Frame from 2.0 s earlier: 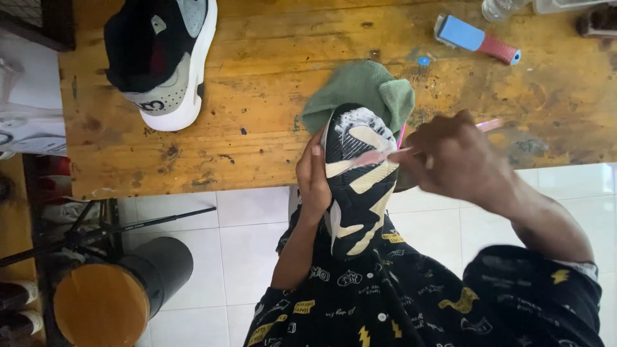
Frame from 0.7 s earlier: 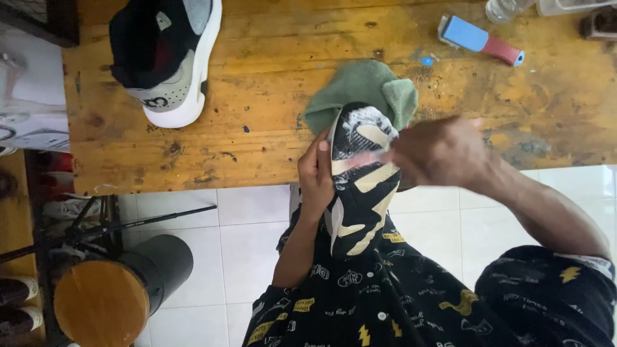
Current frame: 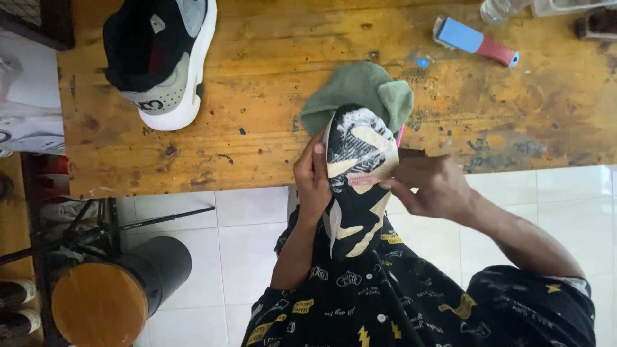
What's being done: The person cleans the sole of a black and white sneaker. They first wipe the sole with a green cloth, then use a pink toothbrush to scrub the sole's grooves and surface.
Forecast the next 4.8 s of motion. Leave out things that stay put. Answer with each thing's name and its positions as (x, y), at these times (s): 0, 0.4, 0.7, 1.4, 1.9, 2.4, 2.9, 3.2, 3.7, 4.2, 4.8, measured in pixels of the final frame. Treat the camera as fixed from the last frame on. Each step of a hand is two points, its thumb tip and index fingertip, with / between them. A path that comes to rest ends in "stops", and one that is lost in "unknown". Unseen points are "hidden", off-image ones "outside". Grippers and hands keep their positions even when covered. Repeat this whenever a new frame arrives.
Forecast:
pink toothbrush: (389, 182) (404, 158) (406, 164) (401, 190) (393, 196) (383, 200) (400, 190) (394, 195) (398, 182) (406, 158) (403, 179)
right hand: (384, 174)/(399, 178) (401, 161)/(409, 175) (400, 168)/(409, 184) (396, 181)/(412, 198) (388, 186)/(408, 202) (382, 192)/(394, 203) (396, 189)/(407, 202) (395, 184)/(410, 203) (391, 184)/(407, 202) (400, 172)/(413, 194) (401, 177)/(417, 195)

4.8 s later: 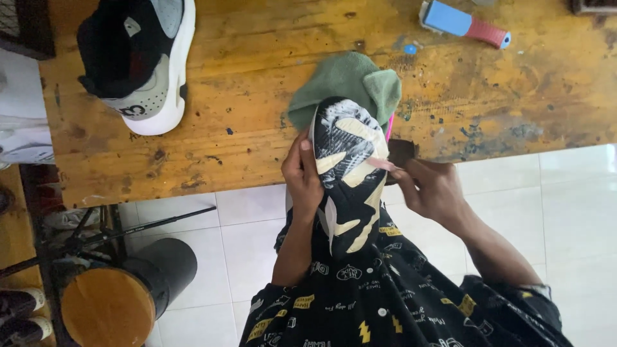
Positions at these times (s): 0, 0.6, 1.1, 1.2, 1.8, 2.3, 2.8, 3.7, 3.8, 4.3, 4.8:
pink toothbrush: (397, 171) (381, 169) (381, 171) (385, 169) (400, 175) (395, 175) (382, 180) (385, 162) (382, 161) (385, 159) (381, 166)
right hand: (394, 170)/(412, 187) (380, 170)/(397, 187) (375, 168)/(396, 189) (385, 168)/(405, 187) (396, 176)/(413, 192) (393, 173)/(410, 190) (380, 181)/(399, 194) (380, 163)/(399, 180) (382, 163)/(397, 176) (384, 162)/(399, 175) (373, 168)/(394, 182)

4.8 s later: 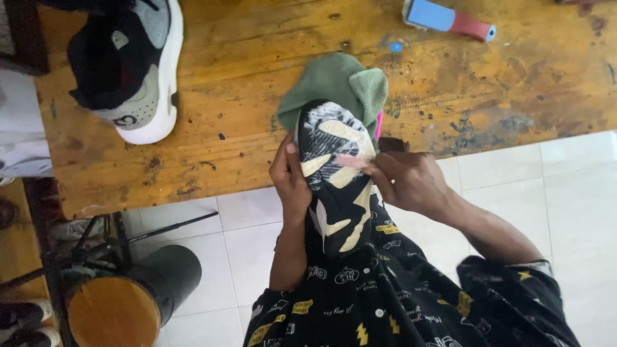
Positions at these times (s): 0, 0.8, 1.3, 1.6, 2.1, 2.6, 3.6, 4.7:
pink toothbrush: (369, 166) (390, 157) (383, 162) (379, 167) (381, 178) (375, 187) (386, 173) (440, 86)
right hand: (361, 168)/(383, 181) (386, 168)/(386, 179) (368, 166)/(390, 187) (372, 177)/(388, 192) (374, 181)/(396, 198) (374, 186)/(389, 197) (379, 171)/(395, 187) (439, 86)/(447, 92)

